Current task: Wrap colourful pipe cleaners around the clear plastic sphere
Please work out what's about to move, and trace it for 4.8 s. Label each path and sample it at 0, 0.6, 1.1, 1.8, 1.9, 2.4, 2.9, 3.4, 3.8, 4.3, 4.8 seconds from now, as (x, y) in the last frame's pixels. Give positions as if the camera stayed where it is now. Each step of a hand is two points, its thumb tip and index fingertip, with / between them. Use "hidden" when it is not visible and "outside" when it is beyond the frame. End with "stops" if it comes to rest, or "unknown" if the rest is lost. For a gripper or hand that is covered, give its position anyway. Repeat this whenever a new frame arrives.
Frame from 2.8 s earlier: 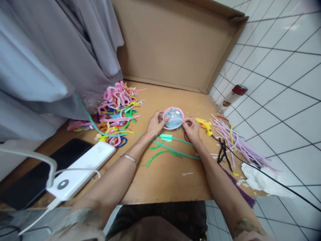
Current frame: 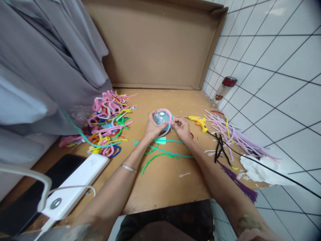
yellow hot glue gun: (199, 121) (199, 121) (199, 121) (195, 119) (196, 119) (199, 110) (189, 112) (187, 114) stops
right hand: (171, 122)/(171, 124) (170, 123)/(172, 123) (170, 123)/(171, 124) (192, 119)/(201, 119) (194, 121)/(204, 120) (196, 115)/(200, 117) (190, 117)/(192, 114) (189, 119)/(190, 118) stops

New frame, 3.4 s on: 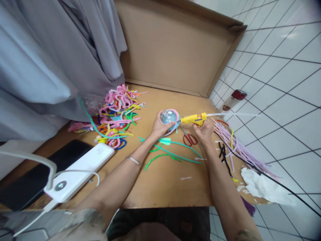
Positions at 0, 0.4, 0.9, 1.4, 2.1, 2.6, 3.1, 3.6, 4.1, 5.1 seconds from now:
yellow hot glue gun: (195, 119) (194, 120) (194, 119) (194, 119) (193, 119) (194, 119) (195, 119) (194, 118) (195, 118) (199, 124)

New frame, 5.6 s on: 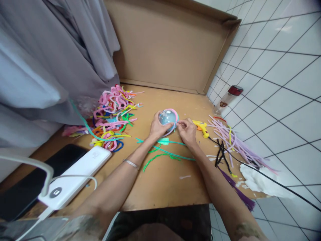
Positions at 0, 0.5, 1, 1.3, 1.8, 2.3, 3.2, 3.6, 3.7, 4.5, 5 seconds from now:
left hand: (172, 124)/(163, 111) (172, 124)/(162, 111) (172, 123)/(162, 111) (172, 123)/(162, 111) (171, 122)/(161, 111) (171, 122)/(161, 111) (171, 123)/(161, 112) (171, 124)/(162, 112) (171, 124)/(162, 111) (171, 124)/(166, 112) (173, 124)/(169, 120)
right hand: (178, 123)/(177, 124) (182, 123)/(182, 125) (188, 120)/(184, 117) (184, 123)/(180, 117) (181, 127)/(182, 129) (187, 122)/(189, 124) (183, 120)/(183, 126) (181, 125)/(180, 127) (181, 126)/(178, 127) (179, 125)/(175, 125) (172, 128)/(172, 131)

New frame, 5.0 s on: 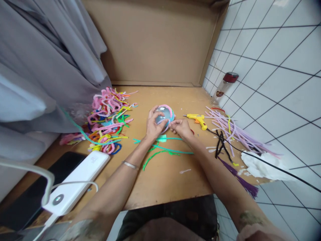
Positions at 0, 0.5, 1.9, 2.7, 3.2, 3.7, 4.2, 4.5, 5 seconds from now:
lavender pipe cleaner: (168, 125) (168, 124) (166, 116) (167, 118) (164, 118) (163, 120) (165, 121) stops
left hand: (168, 120)/(164, 116) (170, 123)/(167, 115) (167, 118)/(164, 113) (166, 118)/(167, 116) (161, 120)/(165, 115) (161, 122)/(165, 117) (162, 123)/(165, 118) (162, 123)/(167, 117) (165, 124)/(169, 117)
right hand: (168, 125)/(169, 127) (170, 122)/(170, 122) (172, 117)/(174, 109) (171, 115)/(173, 118) (170, 118)/(170, 114) (168, 119)/(169, 116) (169, 118)/(170, 120) stops

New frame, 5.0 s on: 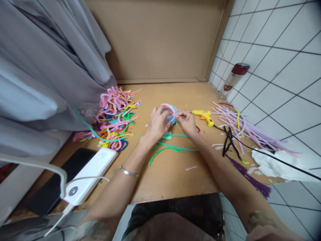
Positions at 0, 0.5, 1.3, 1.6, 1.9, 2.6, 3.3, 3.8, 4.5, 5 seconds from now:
lavender pipe cleaner: (171, 118) (171, 118) (173, 118) (173, 120) (173, 121) (171, 122) (179, 122) (174, 119) (173, 115) (173, 114)
left hand: (170, 121)/(173, 114) (170, 121)/(173, 114) (171, 121)/(175, 114) (171, 122)/(176, 115) (166, 122)/(172, 110) (165, 124)/(166, 107) (160, 117)/(162, 111) (167, 125)/(163, 122) (163, 116)/(160, 115) (163, 117)/(163, 116)
right hand: (176, 116)/(175, 117) (176, 115)/(175, 117) (174, 115)/(177, 102) (175, 116)/(173, 103) (175, 115)/(174, 105) (176, 115)/(174, 107) (177, 115)/(178, 107) (179, 115)/(182, 109) (180, 115)/(184, 109) (180, 115)/(185, 111)

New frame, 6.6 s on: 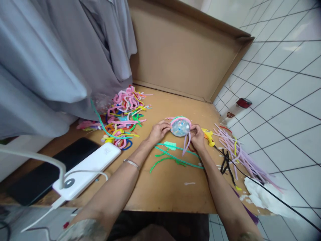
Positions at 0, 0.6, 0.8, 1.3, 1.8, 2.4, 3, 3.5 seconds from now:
lavender pipe cleaner: (187, 142) (184, 138) (181, 138) (180, 133) stops
left hand: (171, 128)/(172, 130) (181, 149)/(175, 135) (178, 146)/(174, 137) (172, 131)/(171, 131) (172, 128)/(170, 125) (169, 127)/(170, 127) stops
right hand: (187, 132)/(191, 130) (188, 133)/(192, 129) (187, 132)/(191, 129) (187, 132)/(192, 128) (187, 132)/(187, 123) stops

